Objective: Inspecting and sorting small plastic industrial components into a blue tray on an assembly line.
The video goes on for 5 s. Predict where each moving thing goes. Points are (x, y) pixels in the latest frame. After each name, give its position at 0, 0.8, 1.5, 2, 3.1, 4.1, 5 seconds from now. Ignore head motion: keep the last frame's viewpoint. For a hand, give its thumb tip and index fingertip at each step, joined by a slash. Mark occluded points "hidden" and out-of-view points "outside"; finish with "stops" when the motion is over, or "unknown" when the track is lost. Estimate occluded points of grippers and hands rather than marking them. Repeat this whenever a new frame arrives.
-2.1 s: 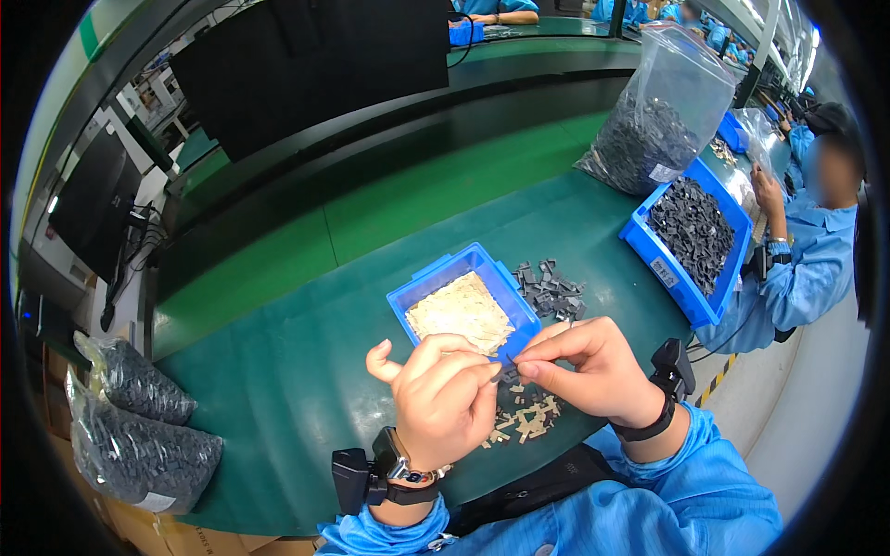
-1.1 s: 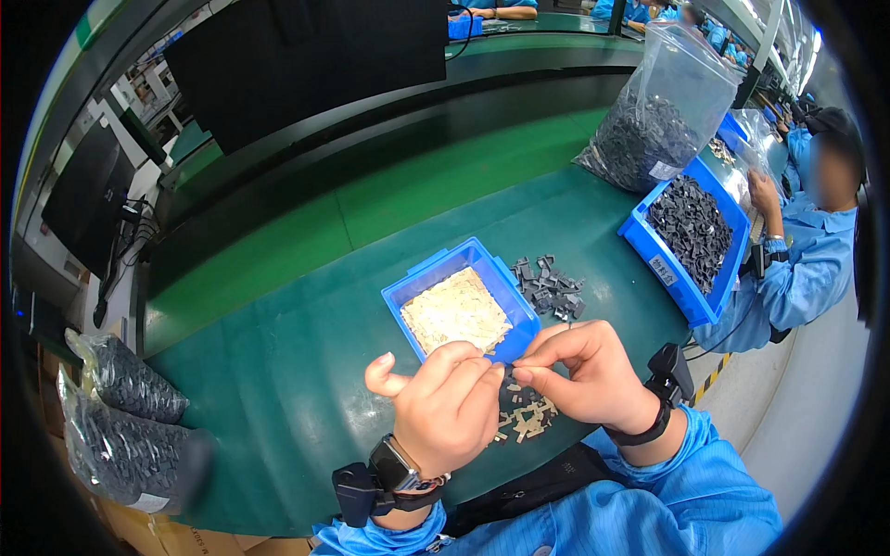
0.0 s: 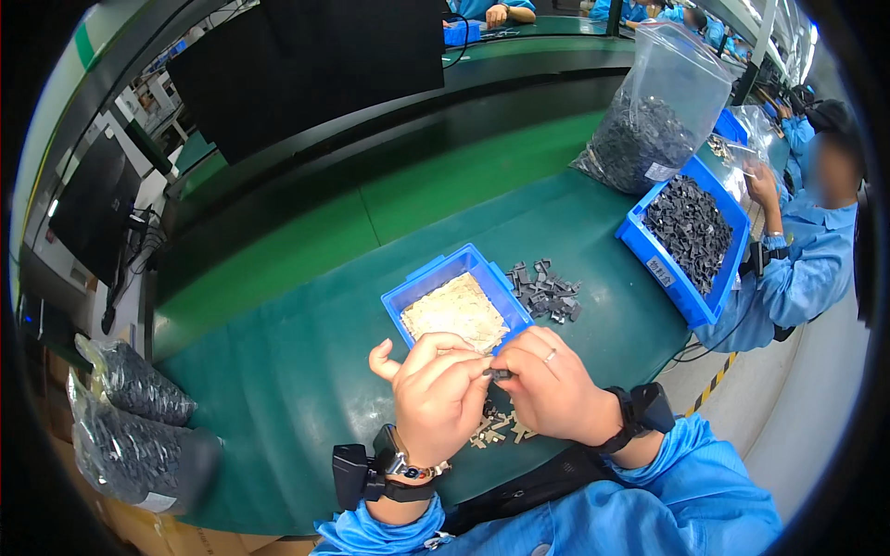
small black adhesive strip with tan backing: hidden hidden hidden hidden (495, 422) (460, 330) (452, 323)
left hand: (484, 370)/(486, 370) (449, 336)/(449, 332) (456, 335)/(456, 333) (455, 333)/(458, 330) (452, 333)/(452, 332) (455, 334)/(458, 339) (444, 328)/(447, 332)
right hand: (498, 384)/(492, 362) (622, 337)/(614, 318) (527, 398)/(522, 391) (498, 430)/(493, 417) (509, 420)/(505, 415) (475, 338)/(465, 330) (478, 323)/(468, 315)

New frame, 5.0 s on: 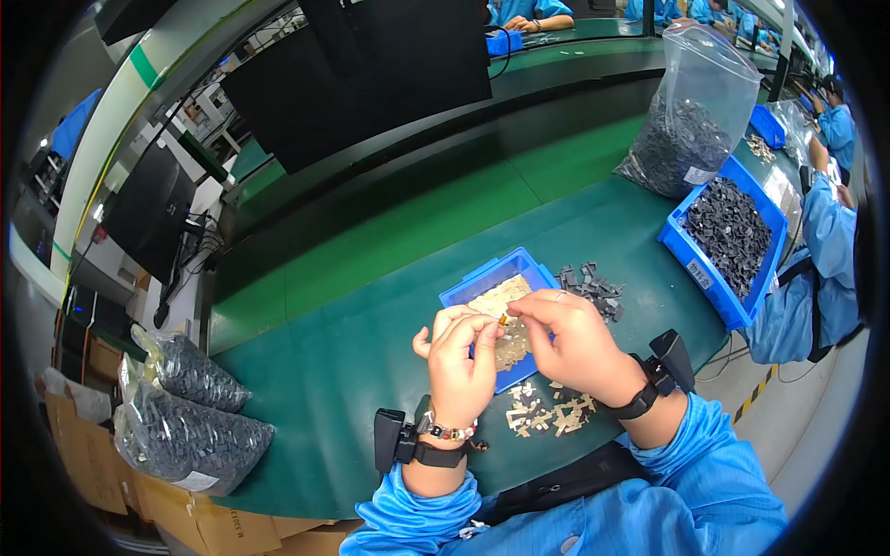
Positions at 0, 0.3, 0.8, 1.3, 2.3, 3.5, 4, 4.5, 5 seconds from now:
small black adhesive strip with tan backing: (502, 321) (507, 325) (508, 322) (512, 326) (529, 330) (531, 311) (548, 301) (527, 299) (559, 326)
small dark gray plastic part: hidden hidden hidden hidden hidden (548, 361) (544, 353) (539, 346) (534, 338)
left hand: (494, 326)/(497, 329) (501, 330)/(503, 331) (504, 331)/(505, 329) (503, 335)/(505, 335) (512, 353)/(523, 340) (543, 370)/(537, 354) (535, 352)/(537, 329) (508, 347)/(515, 321) (518, 343)/(521, 335)
right hand: (526, 321)/(517, 313) (518, 332)/(514, 327) (518, 326)/(515, 324) (523, 330)/(520, 328) (536, 338)/(536, 332) (545, 345)/(530, 319) (543, 336)/(544, 305) (522, 348)/(534, 299) (558, 337)/(558, 326)

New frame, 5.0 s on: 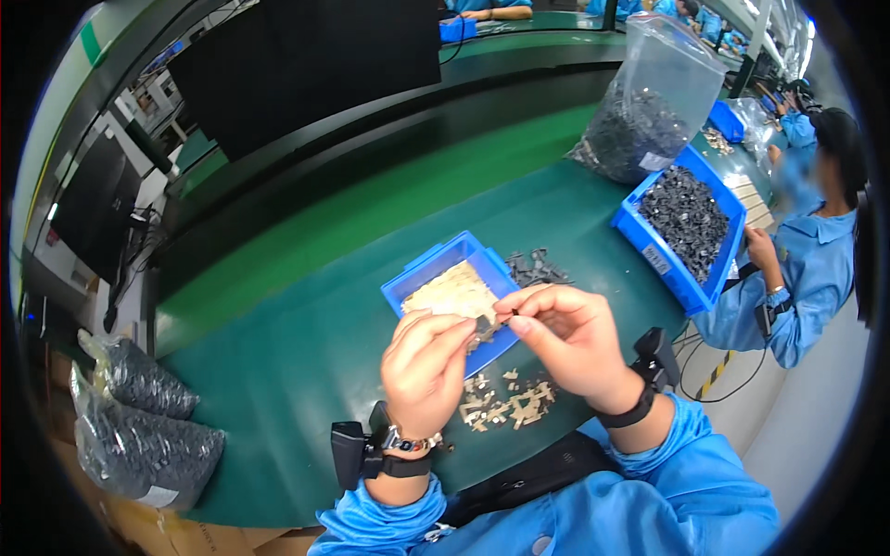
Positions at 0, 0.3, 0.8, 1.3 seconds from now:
small black adhesive strip with tan backing: (509, 313) (496, 312) (490, 316) (490, 316)
right hand: (508, 325)/(508, 313) (497, 321)/(494, 320) stops

